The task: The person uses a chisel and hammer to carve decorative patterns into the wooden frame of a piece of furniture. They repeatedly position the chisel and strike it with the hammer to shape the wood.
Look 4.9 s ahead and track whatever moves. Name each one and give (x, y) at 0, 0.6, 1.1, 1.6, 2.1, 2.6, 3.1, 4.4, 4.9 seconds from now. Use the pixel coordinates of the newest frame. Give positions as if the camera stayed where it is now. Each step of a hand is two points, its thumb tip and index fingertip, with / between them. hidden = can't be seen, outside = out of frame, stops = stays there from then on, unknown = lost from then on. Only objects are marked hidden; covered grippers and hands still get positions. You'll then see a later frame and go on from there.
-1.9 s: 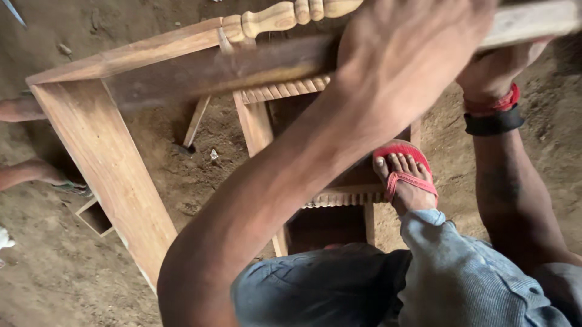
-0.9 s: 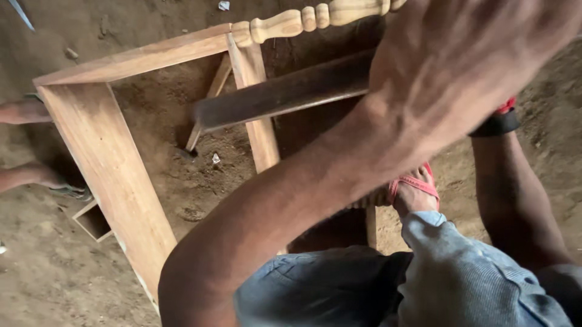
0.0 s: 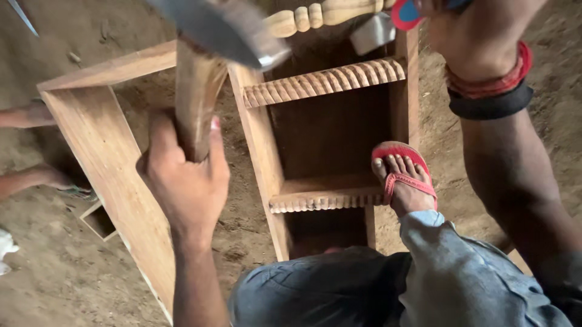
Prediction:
long-handled steel hammer: (195, 141) (221, 163) (201, 187) (205, 183) (204, 185) (205, 186) (212, 200) (226, 190) (264, 176)
chisel with red and blue handle: hidden (369, 23) (334, 111) (341, 105) (340, 102) (339, 115) (327, 110) (331, 105) (339, 102)
left hand: (210, 117)/(197, 119) (234, 161)/(218, 155) (219, 188)/(200, 188) (222, 182)/(206, 184) (220, 185)/(204, 181) (224, 182)/(203, 182) (232, 191)/(222, 197) (257, 181)/(255, 186) (265, 179)/(259, 174)

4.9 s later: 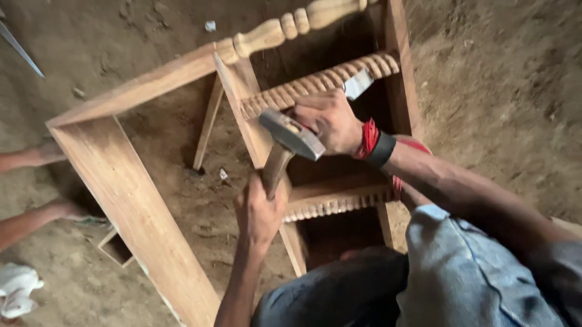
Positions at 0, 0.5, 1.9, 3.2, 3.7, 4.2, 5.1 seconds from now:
long-handled steel hammer: (271, 180) (254, 195) (248, 173) (246, 163) (299, 118) (394, 38) (279, 101)
chisel with red and blue handle: (335, 98) (347, 97) (421, 41) (434, 43) (471, 33) (489, 25) (419, 38)
left hand: (272, 183)/(266, 179) (275, 172)/(265, 170) (257, 171)/(245, 172) (258, 158)/(249, 159) unknown
right hand: (291, 133)/(306, 123) (304, 123)/(324, 115) (408, 40)/(425, 23) outside/(482, 10) outside/(476, 12) (476, 5)/outside outside

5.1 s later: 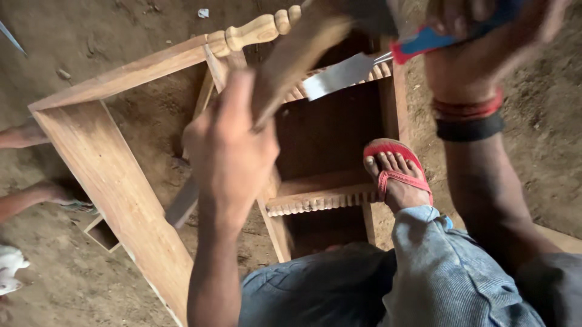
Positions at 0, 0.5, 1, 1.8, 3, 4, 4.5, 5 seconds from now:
long-handled steel hammer: (262, 107) (225, 155) (235, 167) (251, 167) (247, 170) (251, 195) (245, 185) (213, 196)
chisel with red and blue handle: (405, 50) (396, 26) (388, 4) (408, 66) (420, 59) (372, 20) (351, 3) (309, 118)
left hand: (263, 98)/(256, 85) (233, 155)/(223, 147) (249, 155)/(223, 151) (270, 162)/(249, 168) (267, 166)/(242, 170) (268, 181)/(245, 180) (263, 173)/(247, 171) (230, 190)/(223, 187)

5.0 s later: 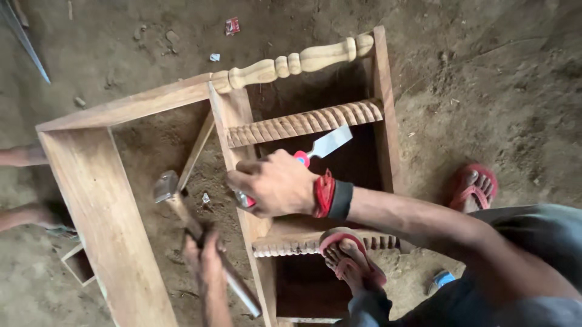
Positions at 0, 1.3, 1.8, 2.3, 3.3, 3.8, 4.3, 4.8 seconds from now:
long-handled steel hammer: (198, 234) (215, 236) (204, 240) (248, 229) (203, 225) (204, 229) (195, 232) (234, 209)
chisel with red and blue handle: (301, 160) (315, 141) (324, 136) (324, 139) (314, 162) (312, 139) (313, 131) (318, 122)
left hand: (216, 229)/(210, 225) (240, 225)/(240, 233) (237, 230)/(234, 233) (251, 226)/(245, 224) (221, 215)/(210, 214) (222, 220)/(210, 225) (234, 216)/(228, 220) (235, 208)/(228, 210)
right hand: (244, 198)/(242, 178) (263, 172)/(258, 154) (274, 176)/(272, 156) (279, 175)/(279, 159) (262, 207)/(269, 189) (260, 169)/(268, 151) (263, 160)/(271, 142) (267, 141)/(278, 125)

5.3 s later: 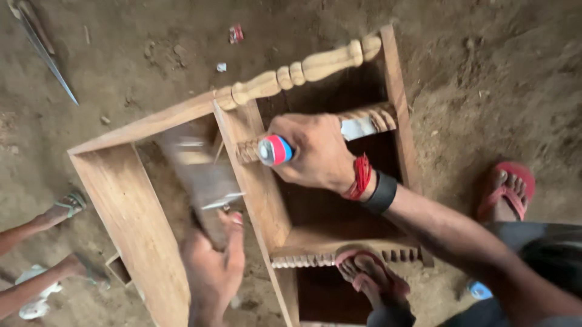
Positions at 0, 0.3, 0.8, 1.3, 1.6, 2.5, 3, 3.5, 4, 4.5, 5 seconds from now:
long-handled steel hammer: (216, 232) (248, 208) (264, 174) (284, 169) (287, 169) (294, 163) (411, 69) (399, 78) (406, 68) (426, 93) (328, 128)
chisel with red and blue handle: (318, 136) (345, 108) (441, 76) (461, 83) (451, 87) (447, 89) (474, 82) (503, 74) (504, 69) (485, 68) (468, 67)
left hand: (245, 219)/(238, 220) (257, 209)/(245, 206) (274, 175)/(259, 167) (295, 170)/(277, 157) (296, 172)/(279, 155) (308, 161)/(290, 148) (519, 48)/outside (500, 39)/outside (481, 40)/outside (493, 65)/(504, 11) (374, 84)/(390, 25)
right hand: (268, 154)/(280, 143) (331, 106)/(335, 93) (505, 44)/(507, 49) (547, 32)/(531, 46) (550, 27)/(526, 47) (530, 22)/(511, 52) (537, 22)/(529, 23) (553, 15)/outside (581, 23)/outside (556, 28)/(530, 35) outside/(524, 41)

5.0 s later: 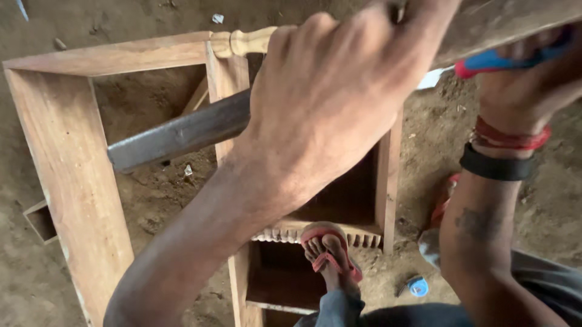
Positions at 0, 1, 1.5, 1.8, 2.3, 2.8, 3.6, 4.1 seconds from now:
long-handled steel hammer: (346, 77) (338, 61) (307, 64) (285, 66) (239, 70) (219, 80) (233, 261) (238, 242)
chisel with red and blue handle: (471, 66) (439, 60) (470, 40) (471, 45) (442, 24) (366, 37) (329, 154) (321, 142)
right hand: (568, 14)/(525, 52) outside outside outside/(497, 3) outside outside/(354, 3) (273, 213)/(277, 192) (268, 187)/(260, 165)

